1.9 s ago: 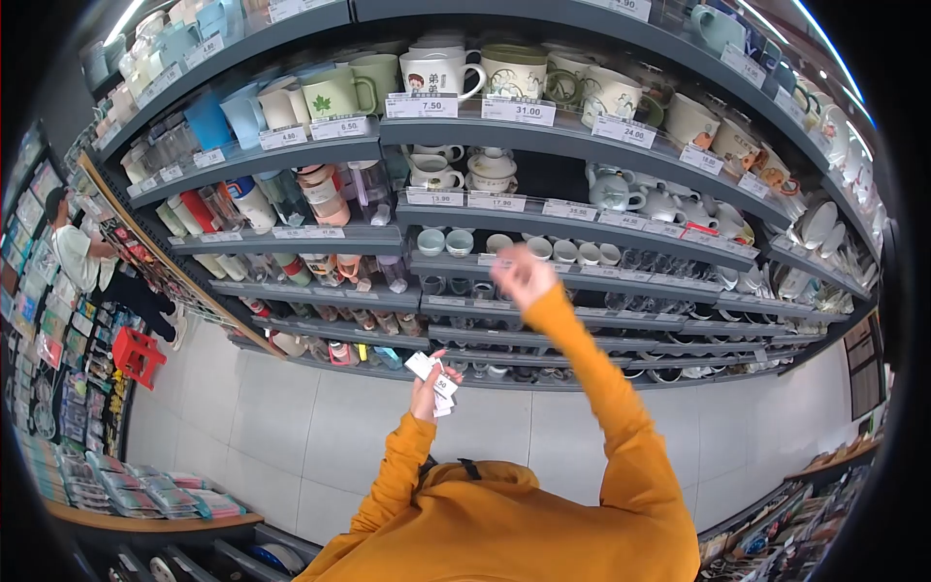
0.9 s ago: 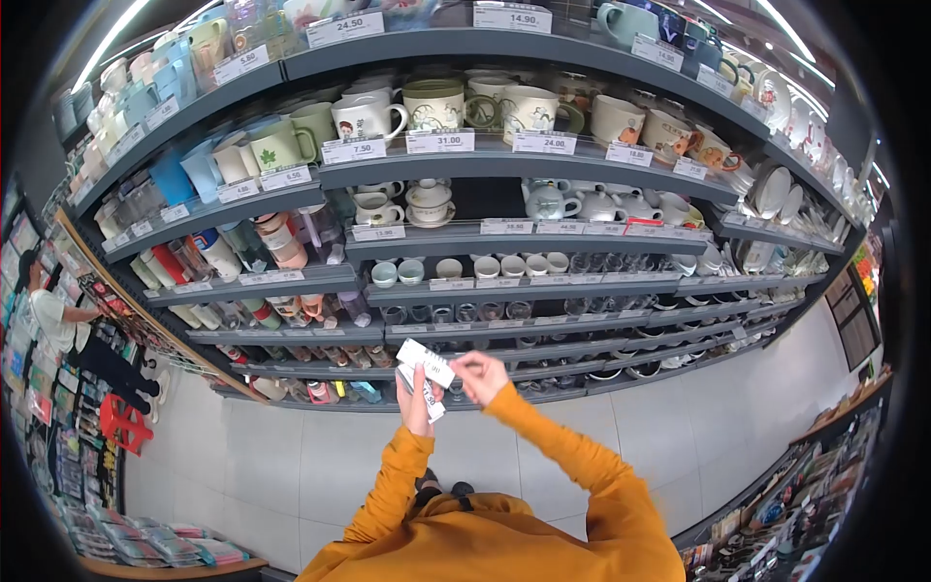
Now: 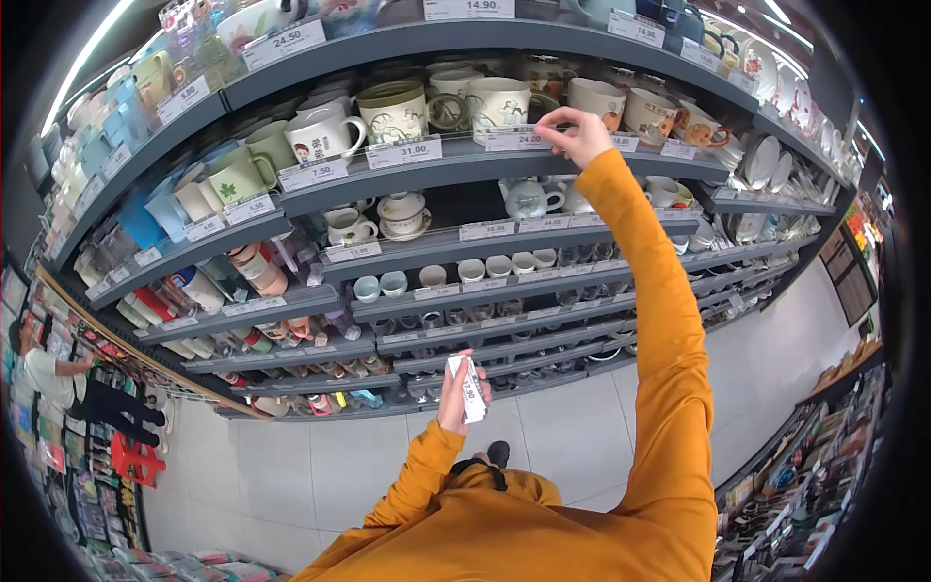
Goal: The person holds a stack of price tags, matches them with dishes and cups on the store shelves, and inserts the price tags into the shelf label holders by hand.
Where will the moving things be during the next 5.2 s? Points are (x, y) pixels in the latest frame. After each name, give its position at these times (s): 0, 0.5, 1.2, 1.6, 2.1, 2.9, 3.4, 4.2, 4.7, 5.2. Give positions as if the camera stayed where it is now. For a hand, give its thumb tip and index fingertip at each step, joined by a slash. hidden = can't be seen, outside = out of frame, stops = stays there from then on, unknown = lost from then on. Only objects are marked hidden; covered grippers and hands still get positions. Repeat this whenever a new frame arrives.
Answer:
stack of white price tags: (467, 388) (496, 334) (502, 331) (498, 317) (505, 310) (573, 391) (578, 439) (615, 489) (652, 488) (612, 464)
white price tag (24.00): (516, 140) (516, 140) (516, 140) (515, 134) (504, 286) hidden hidden hidden hidden hidden
blank white tag: hidden (551, 198) (513, 125) (511, 123) (515, 125) (520, 126) (524, 121) (523, 139) stops
white price tag: (586, 220) (586, 220) (586, 220) (586, 220) (586, 220) (586, 220) (586, 220) (586, 219) (586, 219) (611, 291)
left hand: (463, 361)/(471, 351) (498, 311)/(492, 296) (502, 307)/(500, 293) (497, 292)/(493, 276) (505, 288)/(493, 271) (577, 381)/(575, 359) (581, 428)/(566, 408) (610, 471)/(611, 461) (665, 469)/(665, 459) (607, 444)/(613, 434)
right hand: (537, 132)/(541, 129) (584, 209)/(582, 202) (545, 130)/(547, 125) (545, 133)/(545, 126) (533, 286)/(537, 281) (550, 121)/(541, 113) (552, 119)/(540, 110) (603, 237)/(602, 230) (609, 219)/(609, 212) (641, 300)/(642, 298)

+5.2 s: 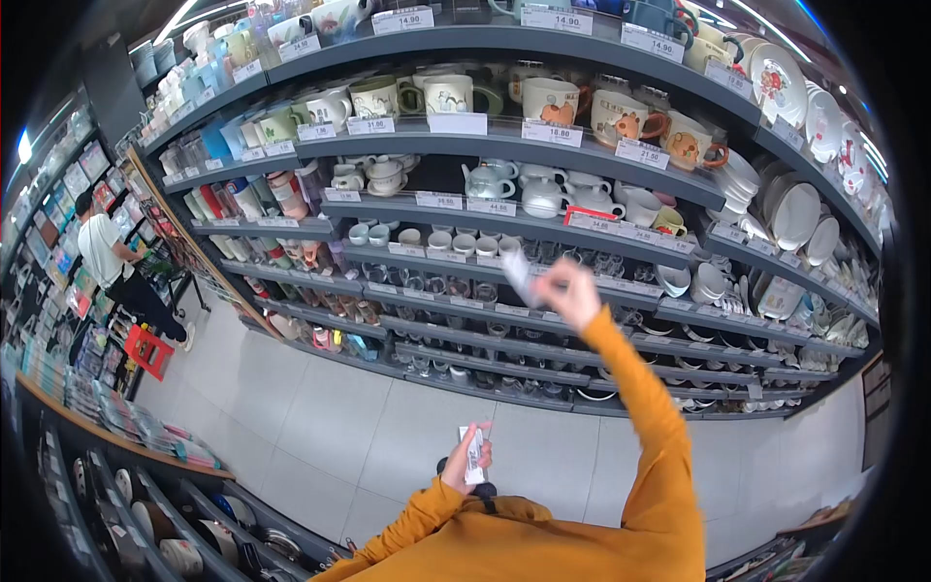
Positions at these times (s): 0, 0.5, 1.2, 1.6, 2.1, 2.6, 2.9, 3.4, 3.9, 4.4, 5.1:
stack of white price tags: (471, 454) (509, 443) (481, 407) (490, 382) (558, 402) (578, 434) (596, 432) (593, 434) (602, 422) (603, 421) (603, 443)
white price tag: (519, 275) (513, 451) hidden hidden hidden hidden hidden hidden hidden hidden hidden
white price tag: hidden (574, 275) (574, 275) (575, 271) (574, 398) hidden hidden hidden hidden hidden hidden
white price tag (21.50): (642, 153) (642, 153) (642, 153) (642, 153) (642, 153) (642, 153) (642, 153) (649, 141) (602, 412) hidden hidden
left hand: (470, 427)/(490, 428) (521, 433)/(526, 429) (493, 388)/(495, 401) (503, 367)/(502, 377) (567, 376)/(571, 390) (583, 416)/(588, 420) (602, 413)/(608, 416) (596, 410)/(604, 415) (597, 396)/(608, 408) (606, 398)/(612, 403) (612, 427)/(613, 417)
right hand: (538, 288)/(544, 288) (523, 451)/(519, 454) (578, 276)/(583, 263) (582, 271)/(586, 267) (586, 399)/(582, 401) (666, 300)/(670, 316) (683, 173)/(685, 158) (675, 150)/(674, 149) (618, 420)/(617, 427) (630, 412)/(624, 416) (697, 241)/(696, 238)

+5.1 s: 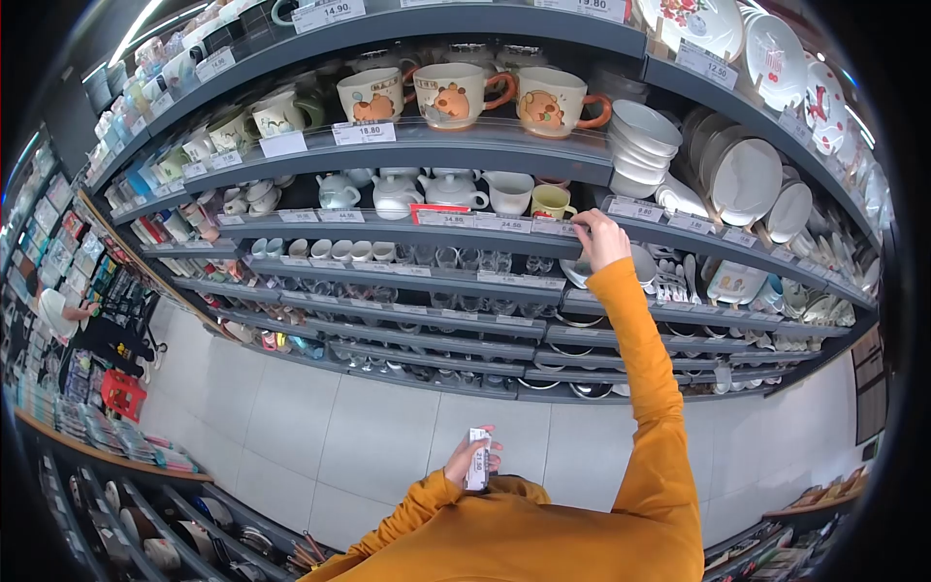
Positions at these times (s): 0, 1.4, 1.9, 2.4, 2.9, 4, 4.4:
stack of white price tags: (477, 458) (470, 427) (489, 456) (470, 437) (487, 432) (512, 449) (594, 447)
white price tag: (556, 227) (477, 409) hidden hidden hidden hidden hidden
white price tag: (543, 282) (543, 282) (538, 282) (543, 350) (496, 416) hidden hidden
white price tag: (589, 295) (589, 295) (589, 295) (589, 295) (589, 295) (603, 285) (594, 426)
left hand: (485, 442)/(493, 430) (483, 407)/(484, 395) (493, 450)/(505, 426) (479, 414)/(483, 408) (500, 409)/(511, 403) (527, 428)/(534, 422) (602, 420)/(604, 413)
right hand: (580, 226)/(578, 222) (507, 423)/(504, 413) (560, 282)/(561, 275) (563, 361)/(560, 362) (534, 408)/(533, 404) (618, 303)/(620, 302) (614, 435)/(609, 437)

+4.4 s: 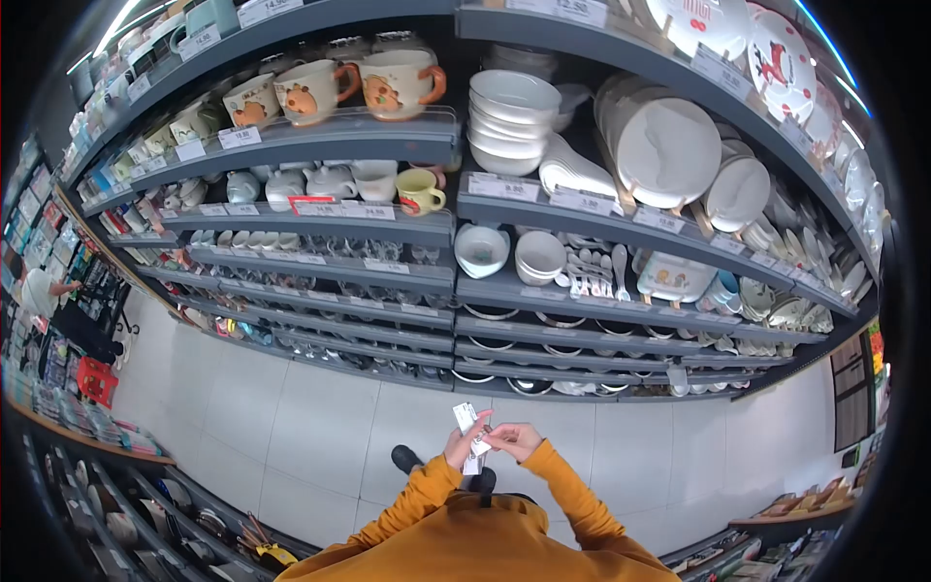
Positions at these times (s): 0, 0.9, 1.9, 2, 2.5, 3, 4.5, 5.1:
stack of white price tags: (471, 448) (504, 516) (532, 498) (531, 506) (532, 488) (536, 442) (658, 467) (665, 477)
white price tag: (582, 201) (591, 173) hidden hidden hidden hidden hidden hidden
white price tag: (543, 294) (543, 294) (543, 294) (604, 305) (640, 302) (547, 438) hidden hidden
white price tag: (658, 220) (658, 220) (658, 220) (658, 220) (658, 220) (658, 220) (683, 455) hidden
left hand: (479, 420)/(489, 413) (518, 497)/(524, 481) (546, 486)/(547, 468) (547, 493)/(551, 476) (547, 468)/(555, 468) (547, 420)/(550, 421) (662, 444)/(656, 433) (670, 462)/(666, 448)
right hand: (489, 439)/(486, 440) (617, 188)/(620, 185) (612, 309)/(617, 294) (616, 307)/(622, 292) (638, 300)/(640, 298) (558, 431)/(554, 435) (674, 448)/(674, 449) (712, 363)/(715, 368)

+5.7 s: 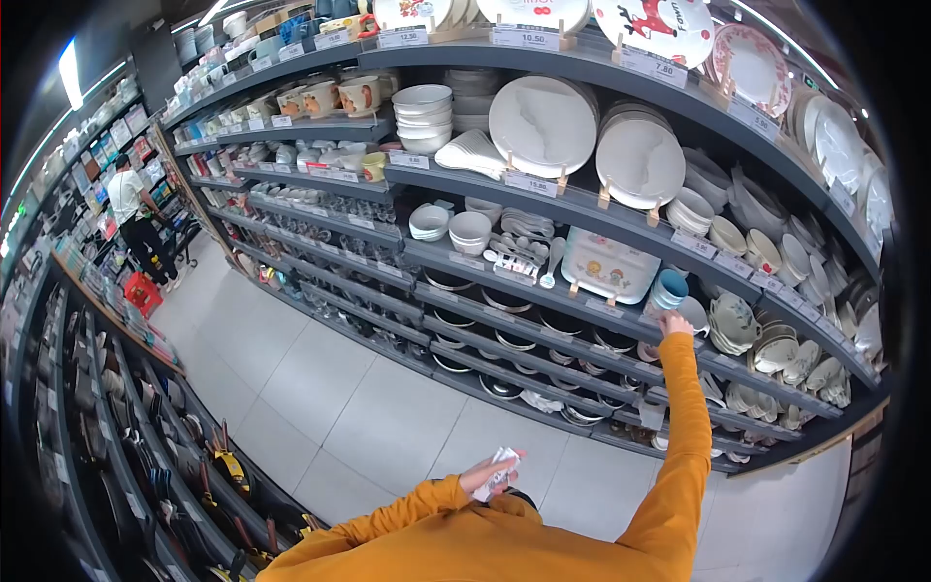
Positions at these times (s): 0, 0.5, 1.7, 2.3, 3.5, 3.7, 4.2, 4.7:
stack of white price tags: (496, 474) (526, 455) (636, 484) (675, 429) (749, 457) (753, 453) (757, 458) (763, 436)
white price tag: (653, 320) (558, 445) hidden hidden hidden hidden hidden hidden
white price tag: (765, 281) (765, 281) (766, 281) (690, 407) hidden hidden hidden hidden
white price tag: hidden hidden (736, 362) (736, 362) (754, 439) (749, 450) hidden hidden
white price tag (4.00): hidden hidden (826, 325) (826, 325) (826, 325) (826, 325) (825, 325) (783, 406)
left hand: (514, 460)/(525, 455) (546, 438)/(545, 436) (644, 464)/(647, 457) (689, 408)/(682, 398) (757, 438)/(750, 431) (758, 437)/(754, 429) (764, 441)/(759, 434) (770, 421)/(766, 418)
right hand: (658, 323)/(662, 320) (568, 448)/(565, 449) (781, 285)/(785, 275) (709, 419)/(708, 412) (762, 440)/(759, 441) (777, 437)/(775, 433) (837, 328)/(837, 328) (798, 414)/(795, 413)

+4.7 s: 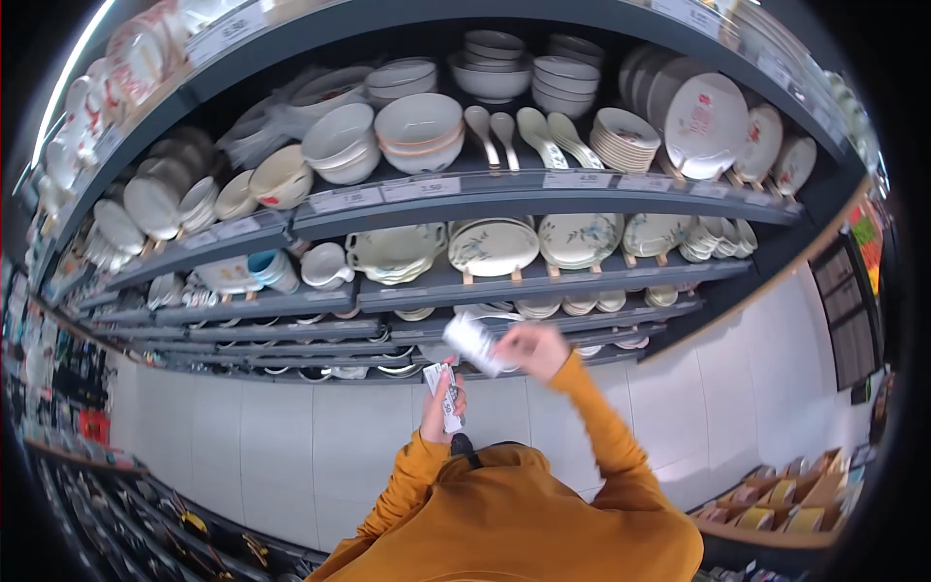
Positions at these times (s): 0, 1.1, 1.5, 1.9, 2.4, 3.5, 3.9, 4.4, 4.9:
stack of white price tags: (445, 397) (587, 392) (617, 373) (636, 376) (649, 371) (715, 307) (723, 290) (725, 320) (744, 348)
white price tag (4.90): (644, 183) (652, 177) (627, 338) (635, 362) hidden hidden hidden hidden hidden
white price tag (14.90): (759, 198) (759, 198) (759, 198) (759, 198) (759, 198) (757, 188) (720, 288) hidden hidden
white price tag: hidden hidden hidden hidden hidden hidden hidden (736, 265) (744, 327)
left hand: (445, 374)/(457, 363) (589, 369)/(594, 359) (620, 347)/(611, 336) (640, 355)/(631, 343) (652, 359)/(637, 339) (716, 286)/(718, 286) (730, 274)/(722, 270) (731, 310)/(719, 297) (746, 327)/(734, 323)
right hand: (500, 354)/(499, 352) (682, 180)/(683, 177) (657, 343)/(654, 338) (668, 274)/(668, 266) (662, 270)/(662, 266) (774, 196)/(772, 195) (735, 294)/(730, 297) (742, 264)/(742, 261) (760, 336)/(758, 334)

